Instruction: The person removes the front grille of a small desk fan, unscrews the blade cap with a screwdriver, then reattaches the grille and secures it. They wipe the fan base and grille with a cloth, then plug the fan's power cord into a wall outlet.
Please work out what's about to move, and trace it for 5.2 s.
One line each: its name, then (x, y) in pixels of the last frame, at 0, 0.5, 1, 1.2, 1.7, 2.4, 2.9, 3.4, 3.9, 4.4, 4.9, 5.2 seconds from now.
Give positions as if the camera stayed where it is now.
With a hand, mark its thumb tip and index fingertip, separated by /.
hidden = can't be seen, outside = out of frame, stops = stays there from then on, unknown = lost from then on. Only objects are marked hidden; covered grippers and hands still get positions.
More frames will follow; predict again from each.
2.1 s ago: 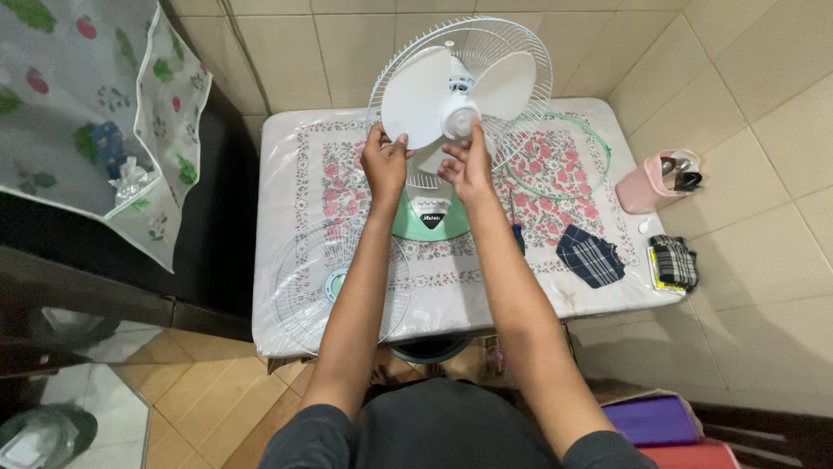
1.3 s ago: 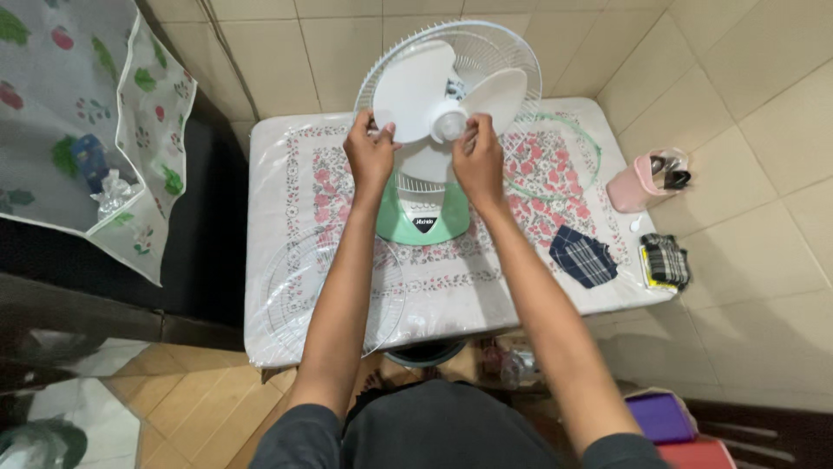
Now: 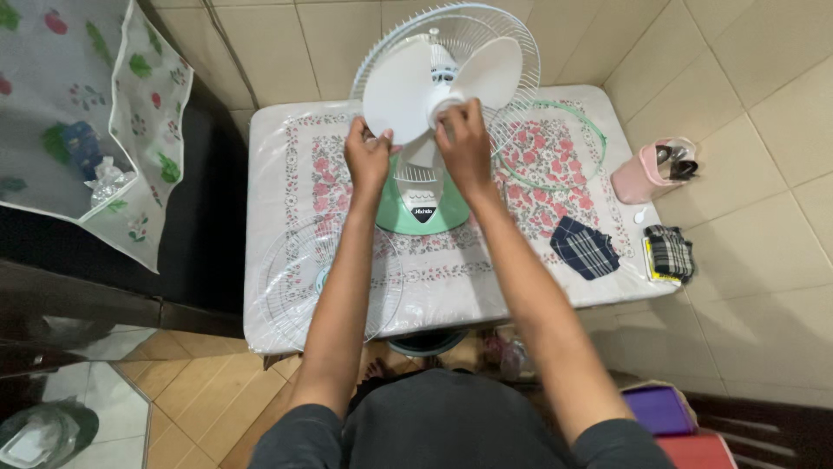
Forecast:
white wire front grille with green badge: (332, 281) (332, 281) (332, 281) (332, 281) (332, 281) (332, 281) (330, 280) (375, 232) (452, 211) (454, 266) (447, 275) (448, 277)
left hand: (388, 131)/(383, 121) (396, 150)/(387, 135) (390, 124)/(383, 113) (378, 142)/(371, 128) (348, 310)/(362, 302) (285, 273)/(273, 261) (266, 303)/(269, 300) (281, 286)/(286, 265) (361, 259)/(363, 267) (344, 272)/(368, 257) (350, 272)/(350, 249) (362, 275)/(344, 245)
right hand: (436, 126)/(444, 120) (446, 122)/(460, 118) (442, 122)/(450, 116) (449, 137)/(458, 122) (497, 307)/(476, 301) (416, 269)/(425, 254) (394, 271)/(394, 258) (493, 215)/(485, 201) (564, 226)/(566, 207) (578, 242)/(540, 210) (548, 258)/(532, 220) (538, 262)/(541, 222)

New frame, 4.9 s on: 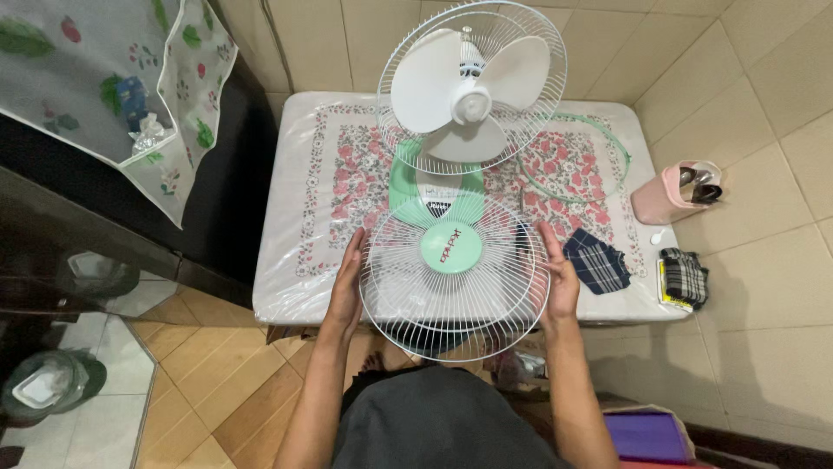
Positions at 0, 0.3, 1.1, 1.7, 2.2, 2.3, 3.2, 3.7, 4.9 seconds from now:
white wire front grille with green badge: (452, 264) (452, 264) (429, 256) (430, 297) (424, 271) (427, 267) (440, 241) stops
green plastic rim ring: (573, 158) (573, 158) (573, 158) (573, 158) (573, 158) (573, 158) (573, 158) (576, 152) (547, 234)
left hand: (358, 252)/(360, 231) (370, 255)/(356, 225) (356, 279)/(356, 264) (359, 280)/(360, 268) (358, 284)/(363, 277) (361, 283)/(366, 278) (380, 262)/(369, 259) (367, 259)/(359, 252) (444, 203)/(456, 191)
right hand: (553, 260)/(541, 223) (542, 262)/(550, 224) (493, 230)/(505, 201) (472, 242)/(470, 225) (491, 264)/(495, 251) (494, 262)/(498, 250) (514, 213)/(517, 206) (554, 196)/(551, 191) (683, 248)/(665, 235)

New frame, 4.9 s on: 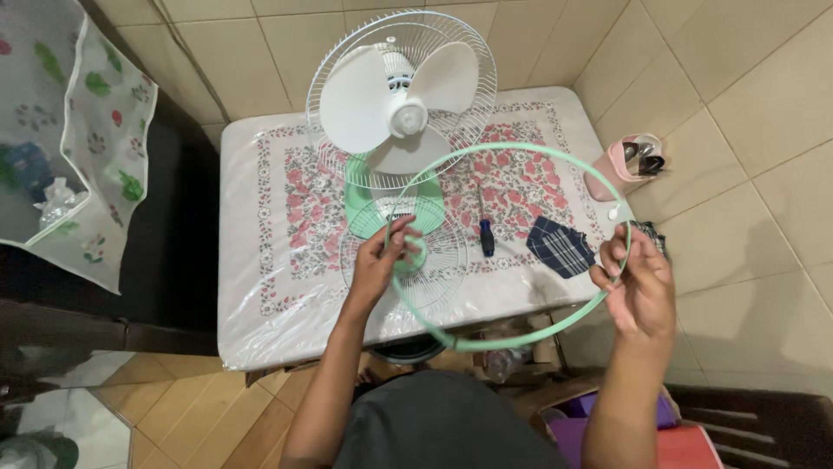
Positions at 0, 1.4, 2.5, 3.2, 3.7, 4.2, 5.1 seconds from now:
white wire front grille with green badge: (407, 257) (407, 257) (407, 257) (407, 257) (414, 260) (417, 280) (418, 270)
green plastic rim ring: (509, 246) (445, 272) (413, 286) (414, 262) (414, 265) (417, 281) (423, 265)
left hand: (401, 233)/(412, 218) (400, 292)/(364, 230) (332, 279)/(331, 275) (345, 252)/(344, 248) (347, 261)/(352, 260) (340, 276)/(351, 272) (341, 292)/(350, 288)
right hand: (637, 247)/(619, 235) (537, 279)/(513, 275) (481, 260)/(482, 255) (471, 231)/(473, 227) (473, 235)/(465, 235) (485, 260)/(476, 258) (507, 255)/(492, 250)

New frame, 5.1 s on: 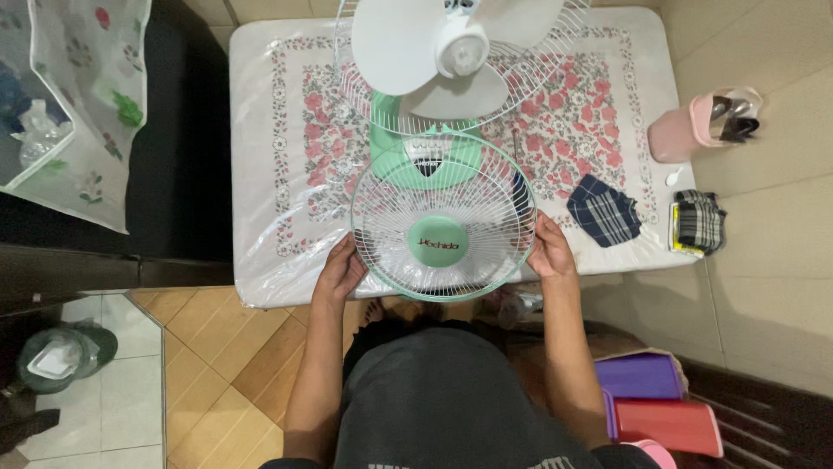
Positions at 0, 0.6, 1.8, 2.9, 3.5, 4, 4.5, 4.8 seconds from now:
white wire front grille with green badge: (440, 225) (431, 231) (450, 235) (441, 225) (414, 236) (430, 233) (425, 224) (421, 219)
green plastic rim ring: (442, 215) (431, 219) (451, 225) (428, 223) (407, 242) (430, 249) (417, 239) (415, 235)
left hand: (352, 240)/(362, 235) (330, 243)/(345, 228) (394, 215)/(386, 220) (418, 259)/(419, 265) (447, 281)/(445, 266) (399, 229)/(415, 214) (423, 226)/(419, 210) (421, 222)/(416, 205)
right hand: (542, 219)/(525, 210) (540, 234)/(525, 223) (548, 214)/(533, 222) (427, 277)/(439, 240) (453, 282)/(454, 262) (470, 239)/(470, 231) (462, 215)/(459, 206) (460, 210)/(456, 201)

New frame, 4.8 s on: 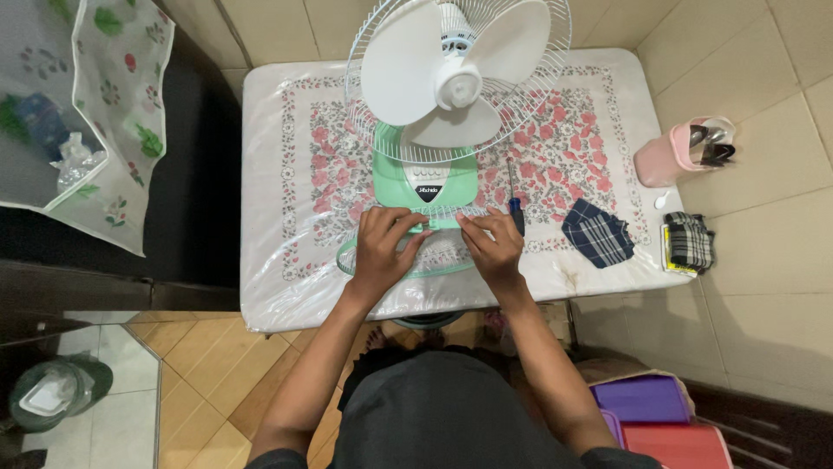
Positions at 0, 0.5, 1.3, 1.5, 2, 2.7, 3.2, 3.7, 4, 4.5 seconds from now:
screwdriver with blue and black handle: (513, 198) (517, 201) (578, 197) (610, 187) (507, 227) (502, 216) (501, 218) (501, 219) stops
right hand: (463, 225)/(459, 216) (514, 215)/(529, 196) (581, 217)/(581, 208) (623, 226)/(626, 204) (544, 241)/(542, 216) (543, 212)/(544, 199) (571, 198)/(551, 210) (565, 218)/(557, 209) (579, 199)/(555, 214) (576, 201)/(555, 211)

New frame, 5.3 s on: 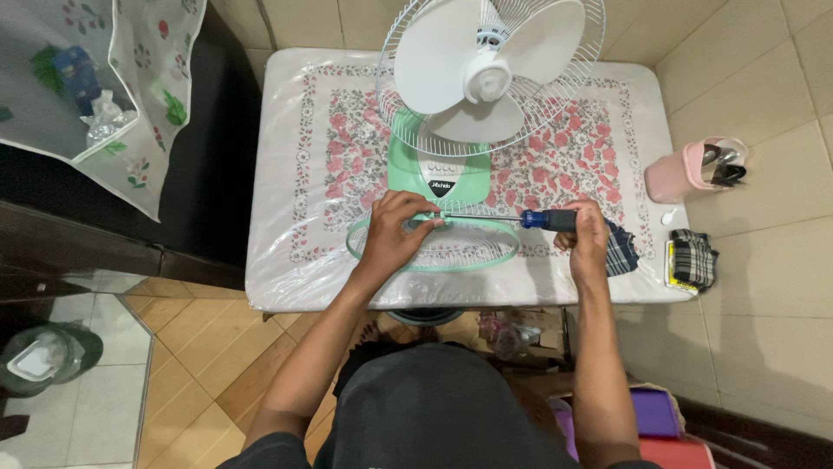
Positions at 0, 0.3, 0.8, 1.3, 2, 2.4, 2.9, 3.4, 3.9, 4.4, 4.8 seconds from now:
right hand: (589, 208)/(567, 214) (571, 225)/(565, 217) (587, 205)/(563, 211) (584, 199)/(555, 215) (583, 200)/(563, 209) (581, 203)/(561, 209) (583, 195)/(555, 213) (583, 208)/(560, 205) (573, 213)/(565, 211) (580, 205)/(561, 212) (582, 204)/(561, 212)

